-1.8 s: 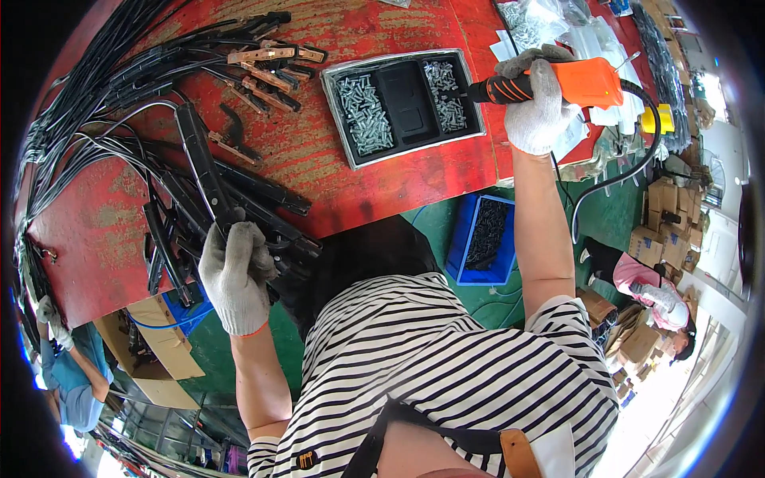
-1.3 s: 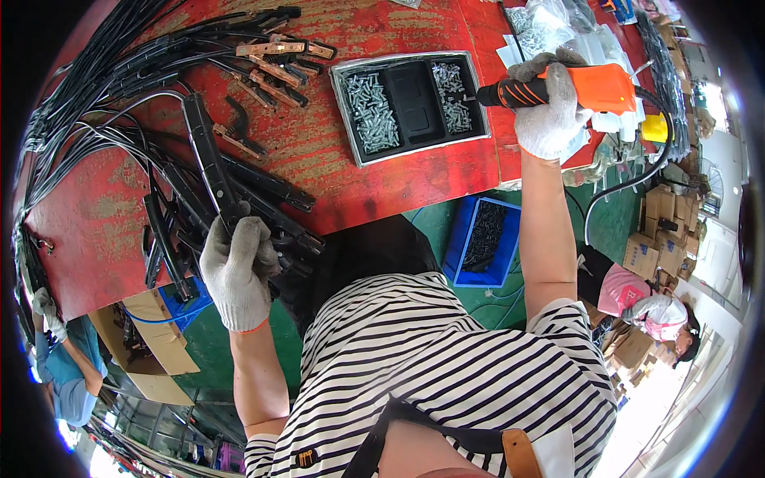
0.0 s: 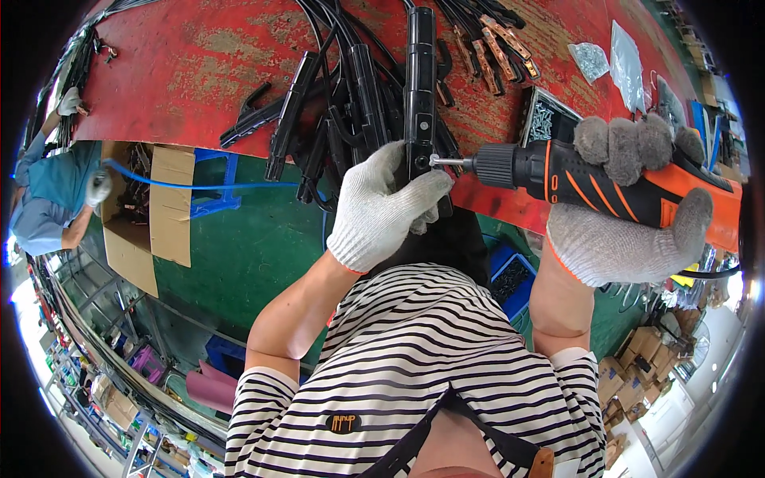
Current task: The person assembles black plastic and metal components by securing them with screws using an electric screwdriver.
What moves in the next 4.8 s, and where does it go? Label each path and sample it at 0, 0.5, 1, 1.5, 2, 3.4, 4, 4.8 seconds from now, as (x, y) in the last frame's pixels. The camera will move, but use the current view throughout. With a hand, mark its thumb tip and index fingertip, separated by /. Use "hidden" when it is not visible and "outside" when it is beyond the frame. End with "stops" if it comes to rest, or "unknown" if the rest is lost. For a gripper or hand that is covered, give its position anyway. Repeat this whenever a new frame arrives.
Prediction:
orange and black electric screwdriver: (610, 185) (593, 174) (593, 172) (575, 185) (584, 178) (606, 193) (596, 189) (475, 83)
black electrode holder with cable: (420, 105) (420, 104) (419, 106) (425, 110) (424, 107) (480, 98) (480, 98) hidden
small silver screw: (435, 160) (424, 160) (422, 160) (412, 168) (411, 161) hidden hidden hidden
left hand: (447, 175)/(434, 172) (447, 177)/(436, 172) (444, 174)/(435, 173) (449, 170)/(440, 177) (447, 166)/(439, 171) outside outside outside
right hand: (702, 228)/(688, 136) (680, 190)/(660, 121) (679, 187)/(649, 95) (605, 179)/(584, 76) (615, 228)/(597, 110) (611, 186)/(605, 162) (593, 182)/(589, 157) (458, 82)/(430, 53)

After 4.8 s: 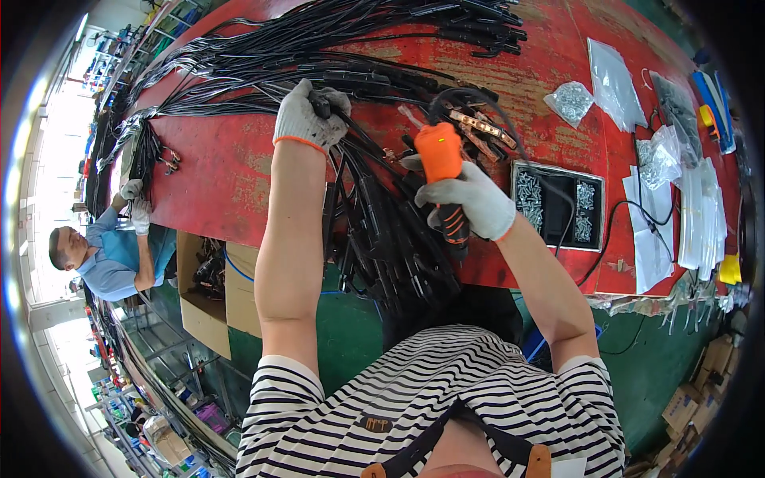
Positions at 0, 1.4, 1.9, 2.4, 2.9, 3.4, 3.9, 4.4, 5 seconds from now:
orange and black electric screwdriver: (446, 185) (430, 228) (427, 228) (427, 226) (416, 227) (418, 217) (416, 210) stops
black electrode holder with copper jaw and cable: hidden (357, 209) (360, 207) (371, 212) (366, 217) (367, 212) (372, 212) (372, 217) (376, 212)
left hand: (306, 79)/(315, 92) (357, 159)/(371, 171) (354, 154)/(370, 166) (380, 171)/(390, 184) (373, 173)/(385, 187) (370, 172)/(385, 185) (369, 171)/(383, 186) (364, 177)/(380, 187) (368, 168)/(391, 178)
right hand: (428, 192)/(410, 168) (408, 225)/(393, 212) (406, 217)/(393, 210) (402, 211)/(402, 210) (390, 211)/(392, 209) (394, 205)/(396, 200) (388, 203)/(389, 201) (383, 209)/(389, 208) (385, 201)/(389, 198)

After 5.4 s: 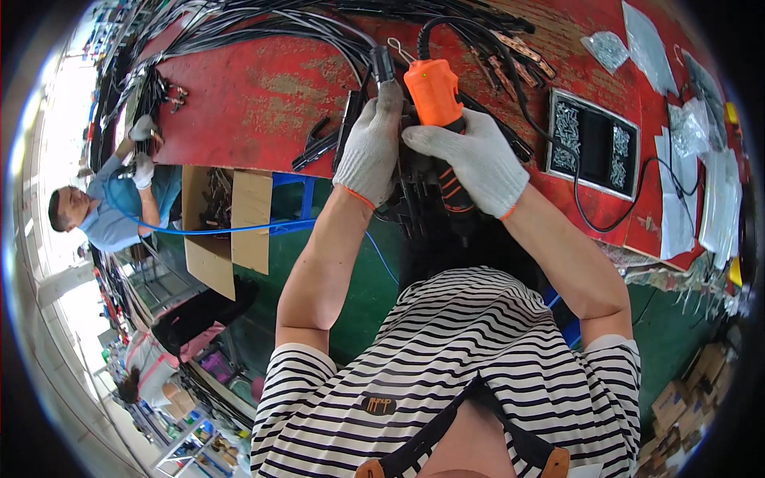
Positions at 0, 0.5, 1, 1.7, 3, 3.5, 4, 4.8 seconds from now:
orange and black electric screwdriver: (443, 137) (429, 119) (452, 116) (467, 106) (659, 154) (653, 141) (657, 144) (603, 91)
black electrode holder with copper jaw and cable: (397, 114) (393, 99) (404, 104) (388, 101) (424, 91) (424, 91) (425, 90) (417, 103)
left hand: (383, 82)/(411, 98) (367, 84)/(386, 88) (421, 139)/(433, 147) (423, 155)/(425, 159) (440, 135)/(439, 141) (439, 134)/(439, 139) (441, 135)/(442, 144) (438, 145)/(437, 151)
right hand: (411, 132)/(415, 127) (396, 105)/(393, 101) (432, 98)/(409, 84) (454, 95)/(423, 74) (657, 139)/(659, 118) (651, 123)/(650, 105) (663, 127)/(658, 109) (690, 85)/(645, 21)

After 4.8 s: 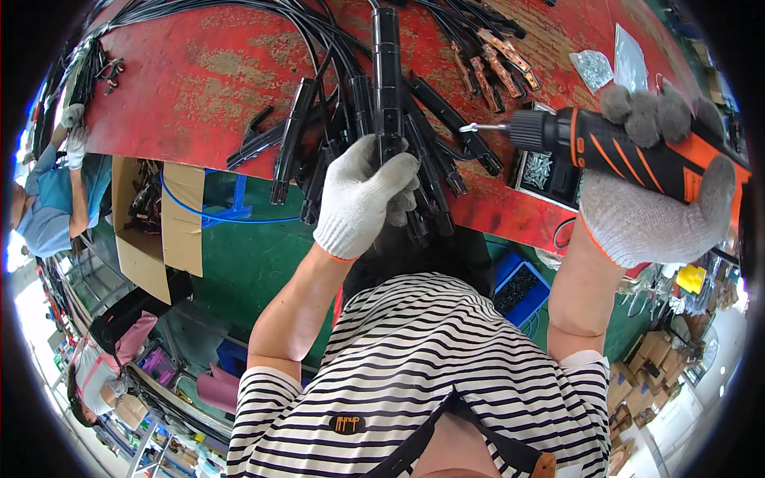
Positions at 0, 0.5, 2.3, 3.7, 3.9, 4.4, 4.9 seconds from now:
orange and black electric screwdriver: (631, 153) (541, 94) (532, 79) (655, 178) (672, 221) (657, 227) (653, 212)
black electrode holder with copper jaw and cable: (388, 102) (388, 102) (389, 100) (388, 88) (364, 91) (382, 98) (384, 98)
small silver screw: (467, 128) (376, 122) (377, 118) hidden hidden hidden hidden
left hand: (408, 156)/(404, 161) (410, 164)/(405, 170) (414, 162)/(410, 167) (411, 168)/(383, 116) (397, 168)/(371, 117) (408, 161)/(378, 114) (406, 159)/(374, 113)
right hand: (721, 191)/(705, 113) (682, 114)/(615, 1) (622, 57)/outside (690, 182)/(682, 145) (699, 224)/(698, 199) (669, 216)/(673, 206) (663, 198)/(666, 193)

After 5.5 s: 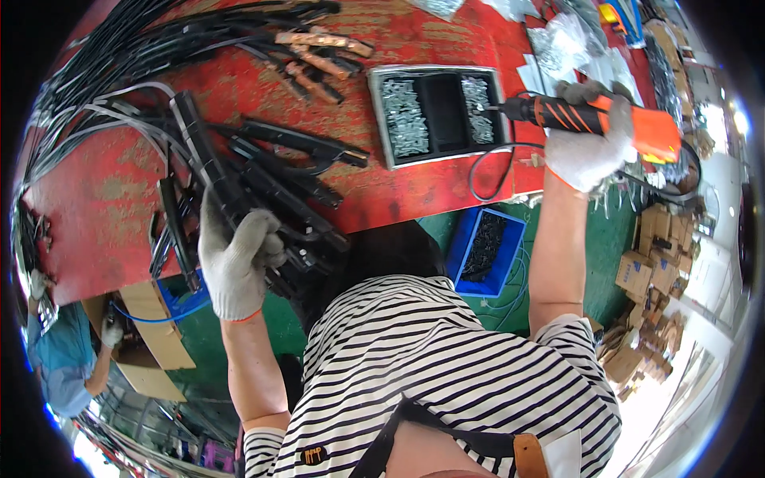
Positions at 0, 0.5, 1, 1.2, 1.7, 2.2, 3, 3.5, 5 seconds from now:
orange and black electric screwdriver: (592, 122) (459, 114) (327, 130) (324, 132) (328, 128) (288, 167) (169, 231) (307, 92) (333, 88)
black electrode holder with copper jaw and cable: (212, 167) (226, 165) (229, 165) (230, 166) (231, 162) (232, 160) (239, 160) (223, 179) (211, 185)
small silver screw: (482, 108) (286, 180) (232, 225) (232, 226) (234, 220) (213, 230) (161, 265) hidden hidden
left hand: (257, 217)/(230, 179) (271, 218)/(235, 175) (271, 220)/(238, 175) (272, 220)/(239, 174) (273, 220)/(240, 176) (273, 217)/(242, 176) (274, 207)/(241, 174) (244, 219)/(243, 180) (196, 193)/(218, 181)
right hand: (619, 102)/(612, 85) (610, 74)/(525, 3) (394, 20)/(316, 13) (377, 21)/(311, 16) (384, 30)/(314, 18) (328, 115)/(272, 33) (165, 235)/(127, 168) outside (311, 79)/(308, 46)

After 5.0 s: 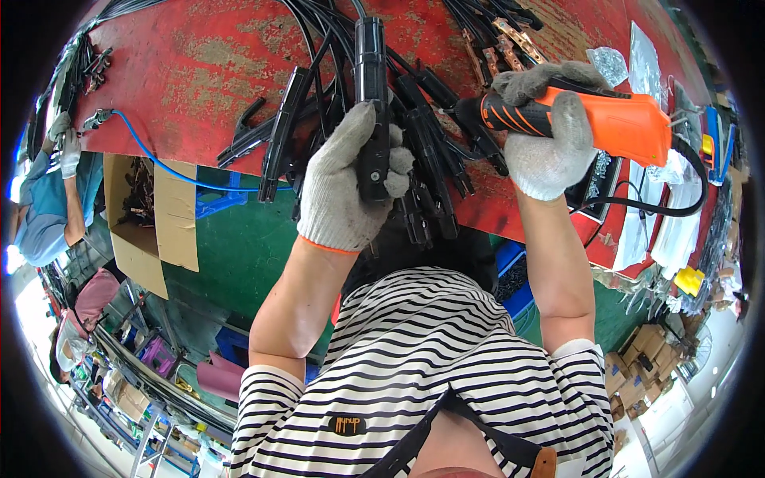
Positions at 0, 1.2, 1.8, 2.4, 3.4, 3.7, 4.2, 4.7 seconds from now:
orange and black electric screwdriver: (568, 117) (566, 159) (562, 149) (519, 69) (511, 65) (529, 69) (489, 35) (473, 24)
black electrode holder with copper jaw and cable: (373, 110) (380, 104) (373, 108) (341, 115) (347, 110) stops
left hand: (353, 108)/(379, 110) (339, 100)/(376, 119) (336, 102)/(376, 122) (304, 114)/(347, 120) stops
right hand: (557, 97)/(565, 69) (707, 226)/(675, 70) (704, 211)/(667, 73) (526, 42)/(515, 10) (536, 34)/(518, 3) (572, 40)/(546, 0) (487, 2)/outside (506, 3)/outside

